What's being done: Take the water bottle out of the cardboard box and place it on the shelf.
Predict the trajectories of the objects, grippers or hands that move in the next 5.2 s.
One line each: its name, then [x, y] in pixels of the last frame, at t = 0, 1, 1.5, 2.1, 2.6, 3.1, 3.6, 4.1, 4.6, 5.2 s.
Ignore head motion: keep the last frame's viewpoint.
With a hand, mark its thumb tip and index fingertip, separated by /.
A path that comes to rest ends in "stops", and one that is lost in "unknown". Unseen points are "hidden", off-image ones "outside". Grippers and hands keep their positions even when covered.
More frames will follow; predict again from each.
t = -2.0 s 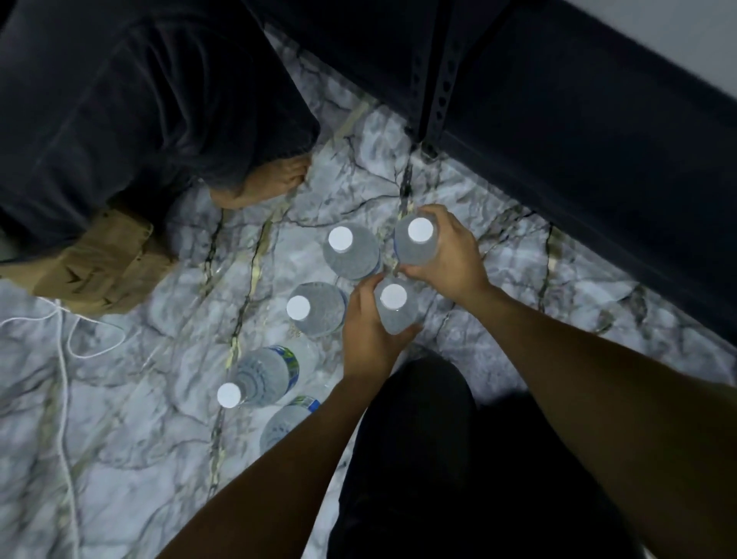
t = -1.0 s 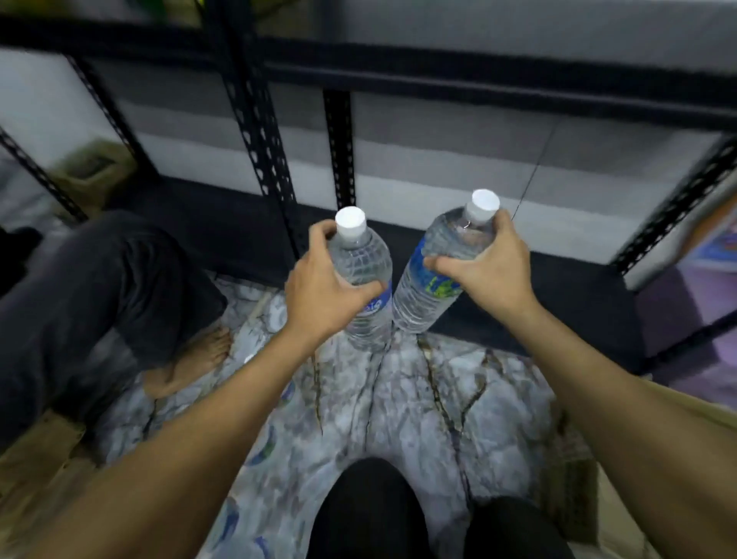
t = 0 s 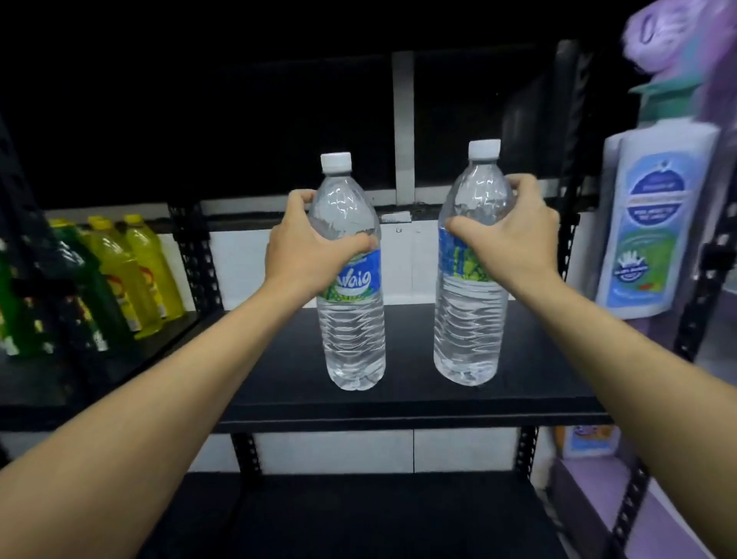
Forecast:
clear water bottle with blue label: [473, 267] [450, 262] [451, 267] [453, 270] [456, 268] [459, 267] [476, 263] [483, 251] [480, 248] [471, 244]
clear water bottle with blue label: [348, 274] [372, 276] stops
left hand: [377, 240]/[325, 203] [387, 245]/[364, 229] [400, 278]/[371, 248] [455, 319]/[429, 298] [455, 324]/[438, 300] [455, 325]/[437, 300] [469, 322]/[454, 302] [479, 297]/[462, 283] [476, 289]/[460, 277] [482, 305]/[463, 282]
right hand: [455, 217]/[493, 189] [428, 243]/[465, 221] [429, 243]/[461, 222] [478, 293]/[476, 285] [467, 316]/[483, 297] [466, 317]/[476, 294] [483, 325]/[488, 295] [490, 301]/[491, 283] [486, 293]/[489, 278] [488, 300]/[510, 277]

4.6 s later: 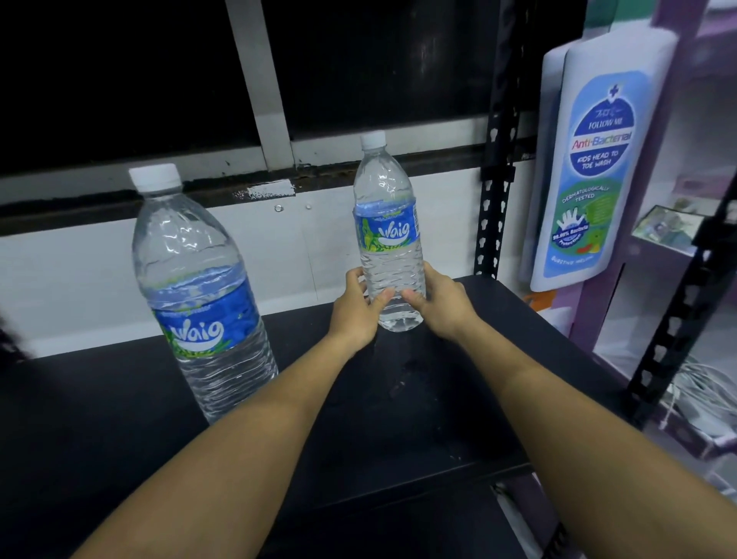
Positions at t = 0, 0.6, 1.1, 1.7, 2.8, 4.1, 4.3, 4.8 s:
clear water bottle with blue label: [388, 234] [372, 235] stops
clear water bottle with blue label: [204, 309] [204, 309] [204, 309] [208, 321] [210, 321] [409, 286] [413, 273] [411, 261]
left hand: [392, 288]/[370, 270] [399, 318]/[371, 283] [294, 385]/[284, 345] [215, 398]/[186, 363] [221, 397]/[207, 362] [404, 359]/[378, 315] [408, 341]/[386, 302] [409, 324]/[386, 288]
right hand: [405, 291]/[408, 267] [406, 308]/[434, 268] [325, 345]/[341, 320] [262, 372]/[257, 356] [247, 377]/[250, 343] [414, 362]/[418, 320] [419, 344]/[420, 307] [419, 325]/[420, 292]

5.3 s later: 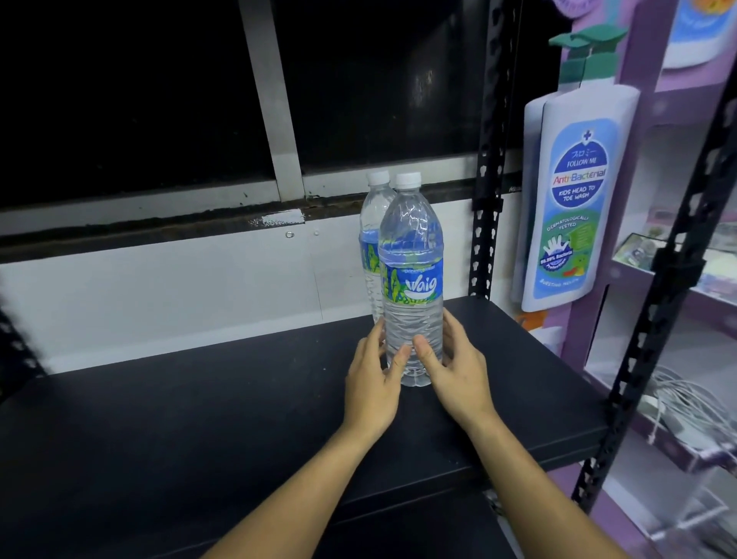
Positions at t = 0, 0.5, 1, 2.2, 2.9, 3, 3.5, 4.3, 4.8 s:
left hand: [407, 345]/[385, 315] [405, 346]/[384, 319] [351, 490]/[327, 449] unknown
right hand: [416, 339]/[428, 307] [415, 339]/[430, 308] [397, 490]/[395, 451] unknown

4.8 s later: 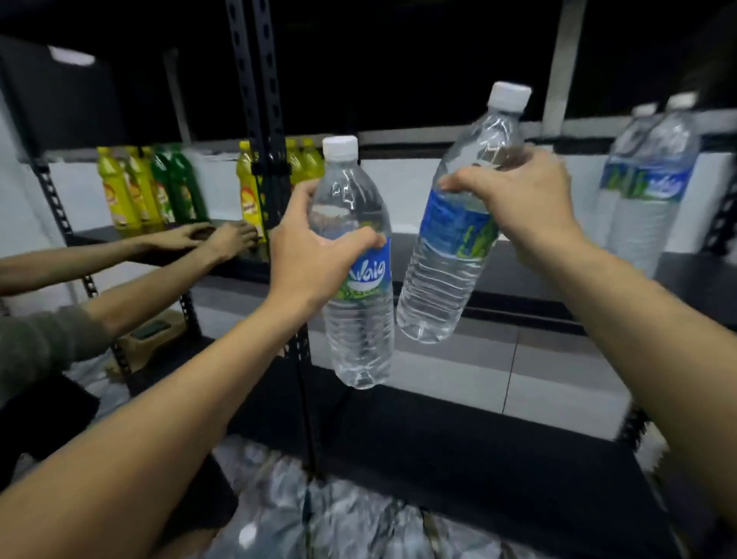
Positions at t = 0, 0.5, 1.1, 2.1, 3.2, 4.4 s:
clear water bottle with blue label: [354, 265] [417, 169] [433, 193] stops
clear water bottle with blue label: [461, 221] [520, 153] [519, 168] stops
left hand: [375, 236]/[339, 198] [441, 133]/[411, 115] [458, 159]/[431, 142] [525, 244]/[492, 220] [504, 238]/[494, 220] [501, 235]/[496, 217]
right hand: [441, 177]/[469, 175] [501, 116]/[530, 128] [503, 147]/[530, 139] [539, 219]/[528, 226] [520, 242]/[534, 214] [518, 236]/[529, 226]

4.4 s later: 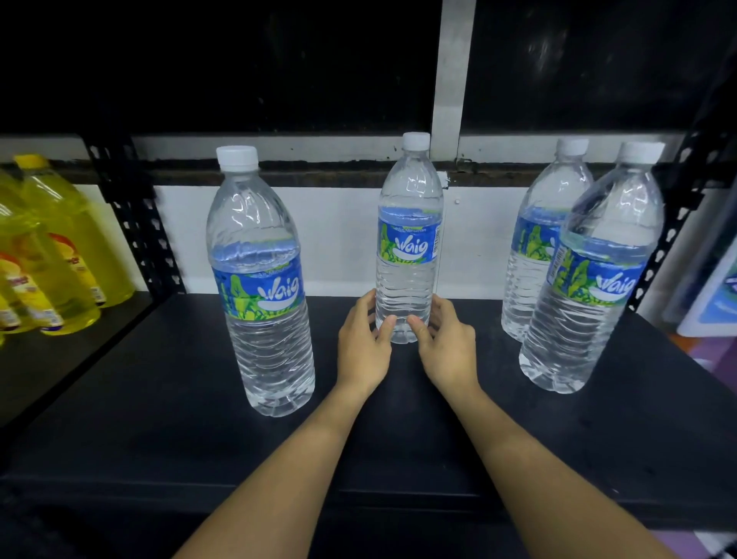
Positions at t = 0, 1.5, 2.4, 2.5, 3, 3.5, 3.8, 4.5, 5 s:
clear water bottle with blue label: [260, 286] [263, 288] [272, 284] [275, 284] [283, 296] [368, 310] [407, 301] [415, 273] [415, 274]
clear water bottle with blue label: [409, 241] [386, 259] stops
left hand: [389, 318]/[380, 288] [270, 367]/[229, 346] [278, 366]/[248, 333] [279, 365]/[252, 328] [269, 367]/[269, 336] [358, 411]/[336, 352] [397, 399]/[371, 337] [413, 354]/[385, 308] [407, 363]/[380, 315]
right hand: [413, 318]/[426, 297] [311, 365]/[314, 348] [298, 372]/[326, 320] [300, 368]/[319, 317] [289, 386]/[328, 331] [371, 409]/[391, 343] [408, 392]/[434, 326] [418, 351]/[438, 309] [416, 355]/[438, 310]

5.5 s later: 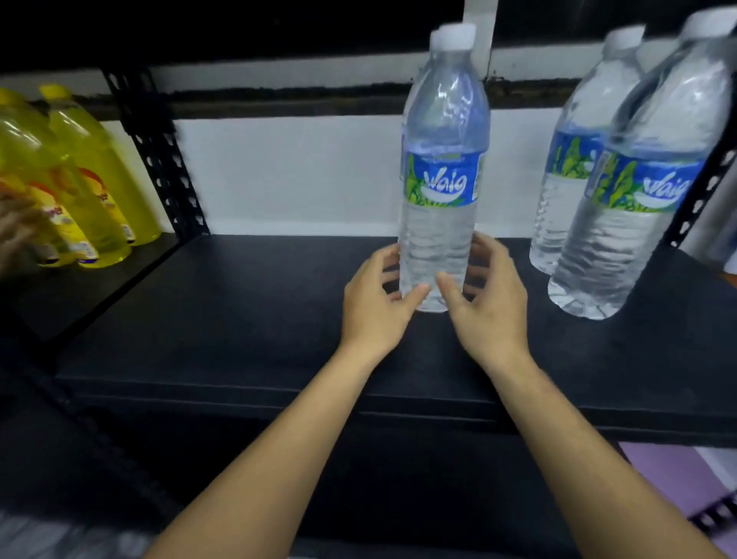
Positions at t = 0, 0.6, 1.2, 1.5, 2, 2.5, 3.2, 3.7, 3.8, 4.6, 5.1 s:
clear water bottle with blue label: hidden hidden outside outside outside outside outside outside outside [296, 201] [288, 197]
clear water bottle with blue label: hidden hidden outside outside outside outside outside hidden hidden [144, 199] [137, 189]
left hand: [425, 289]/[402, 251] outside/[239, 556] outside outside outside outside outside outside outside [205, 158]/[134, 116] [166, 132]/[131, 108]
right hand: [442, 277]/[472, 236] outside/[308, 513] outside outside outside outside outside outside/[262, 556] [76, 549]/[254, 393] [248, 152]/[319, 127] [250, 130]/[311, 117]

